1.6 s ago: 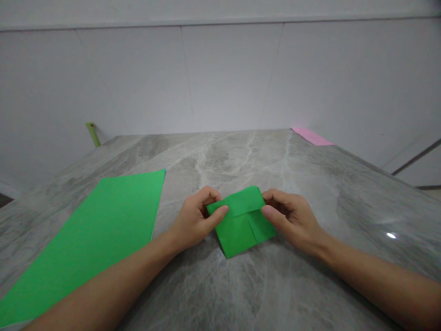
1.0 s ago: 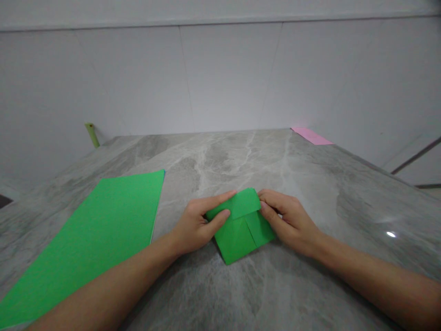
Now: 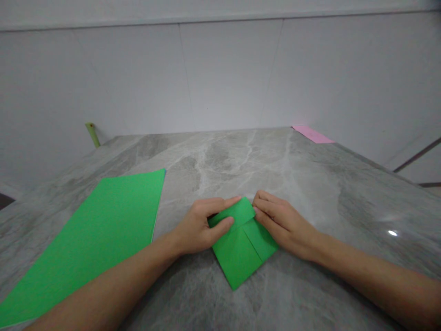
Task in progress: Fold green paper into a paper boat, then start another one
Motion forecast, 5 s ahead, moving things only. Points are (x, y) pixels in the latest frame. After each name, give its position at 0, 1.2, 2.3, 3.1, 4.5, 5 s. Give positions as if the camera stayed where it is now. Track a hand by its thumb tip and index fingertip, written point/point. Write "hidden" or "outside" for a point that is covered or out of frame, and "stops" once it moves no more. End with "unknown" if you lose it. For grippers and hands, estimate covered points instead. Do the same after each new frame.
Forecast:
folded green paper: (242, 241) (246, 226) (248, 231) (241, 229) stops
left hand: (233, 220)/(245, 199) (239, 215)/(238, 231) (252, 265)/(253, 223) (243, 249)/(240, 208) (237, 245)/(250, 224) (237, 246)/(240, 209)
right hand: (252, 209)/(259, 225) (257, 206)/(262, 218) (248, 212)/(238, 202) (255, 238)/(233, 220) (273, 226)/(279, 239) (252, 229)/(241, 223)

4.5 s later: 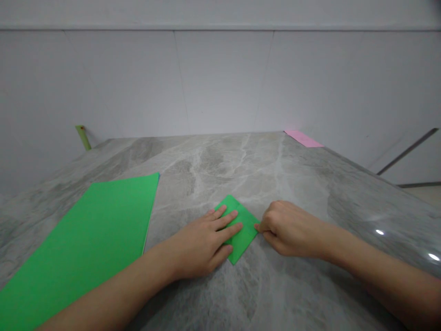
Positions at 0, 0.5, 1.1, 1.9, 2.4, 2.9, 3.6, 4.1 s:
folded green paper: (236, 229) (233, 230) (233, 227) (232, 230) (234, 238) (235, 235) (234, 239) (231, 244)
left hand: (231, 249)/(244, 227) (231, 251)/(235, 212) (235, 259)/(234, 211) (217, 220)/(218, 208) (217, 222)/(216, 223) (220, 209)/(224, 214) (220, 209)/(228, 206) (220, 211)/(233, 202)
right hand: (266, 229)/(273, 241) (246, 233)/(235, 227) (251, 258)/(253, 268) (244, 219)/(237, 212) (241, 220)/(230, 221) (244, 210)/(246, 224) (241, 212)/(252, 228) (239, 213)/(250, 231)

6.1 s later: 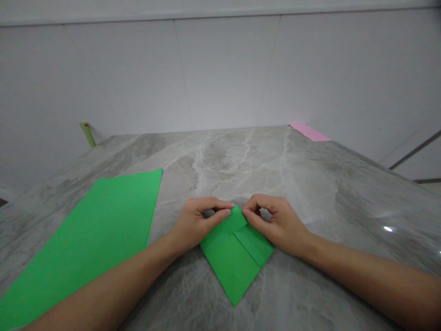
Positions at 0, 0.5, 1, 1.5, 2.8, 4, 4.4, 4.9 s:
folded green paper: (236, 253) (236, 254) (236, 255) (236, 255) (233, 249) (233, 209) (228, 204) (225, 191)
left hand: (229, 212)/(234, 208) (231, 213)/(235, 210) (230, 213)/(235, 209) (231, 212)/(233, 210) (229, 215)/(232, 202) (225, 197)/(230, 206) (215, 187)/(225, 189) (218, 193)/(224, 186)
right hand: (246, 212)/(247, 221) (245, 213)/(246, 222) (245, 213)/(246, 223) (245, 214)/(246, 223) (238, 219)/(239, 227) (251, 210)/(233, 204) (245, 218)/(222, 202) (251, 200)/(246, 174)

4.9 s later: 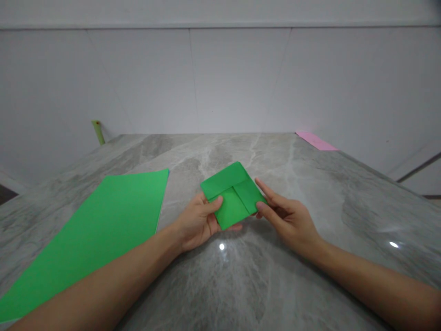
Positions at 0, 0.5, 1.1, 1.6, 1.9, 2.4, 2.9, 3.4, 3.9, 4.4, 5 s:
folded green paper: (233, 195) (231, 197) (233, 196) (234, 196) (242, 208) (242, 220) (241, 225) (246, 217) stops
left hand: (225, 197)/(232, 189) (237, 217)/(247, 209) (216, 183)/(241, 195) (231, 199)/(237, 200) (242, 212)/(247, 212) (235, 219)/(233, 201) (230, 225)/(225, 193) (244, 245)/(227, 201) (243, 242)/(228, 201) (243, 243)/(228, 201) (233, 245)/(227, 202)
right hand: (259, 205)/(255, 179) (260, 213)/(246, 200) (264, 216)/(242, 206) (262, 216)/(243, 216) (253, 211)/(239, 201) (253, 210)/(244, 201) (246, 230)/(230, 212) (248, 223)/(234, 206) unknown

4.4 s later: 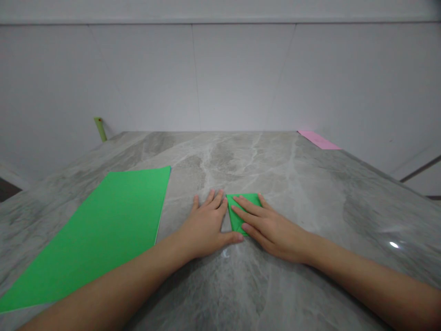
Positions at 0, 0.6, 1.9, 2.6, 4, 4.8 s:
folded green paper: (246, 214) (246, 215) (246, 216) (246, 216) (239, 221) (242, 228)
left hand: (245, 239)/(230, 198) (235, 241)/(229, 199) (232, 237)/(228, 195) (231, 238)/(227, 195) (237, 260)/(236, 259) (236, 236)/(246, 223)
right hand: (244, 226)/(228, 209) (243, 228)/(229, 211) (241, 230)/(228, 215) (242, 230)/(229, 216) (254, 209)/(252, 189) (255, 214)/(251, 208)

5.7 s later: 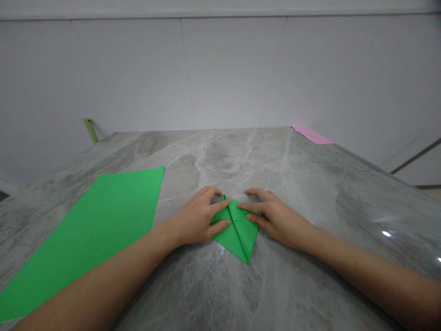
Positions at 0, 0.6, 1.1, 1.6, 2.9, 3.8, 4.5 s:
folded green paper: (237, 227) (237, 228) (247, 248) (251, 254) stops
left hand: (228, 223)/(233, 204) (228, 223)/(233, 205) (235, 245)/(243, 228) (233, 233)/(237, 216) (226, 219)/(219, 225) (226, 214)/(217, 221) (221, 214)/(224, 213)
right hand: (250, 214)/(237, 208) (249, 215)/(241, 206) (242, 226)/(244, 219) (239, 239)/(245, 225) (241, 225)/(249, 227) stops

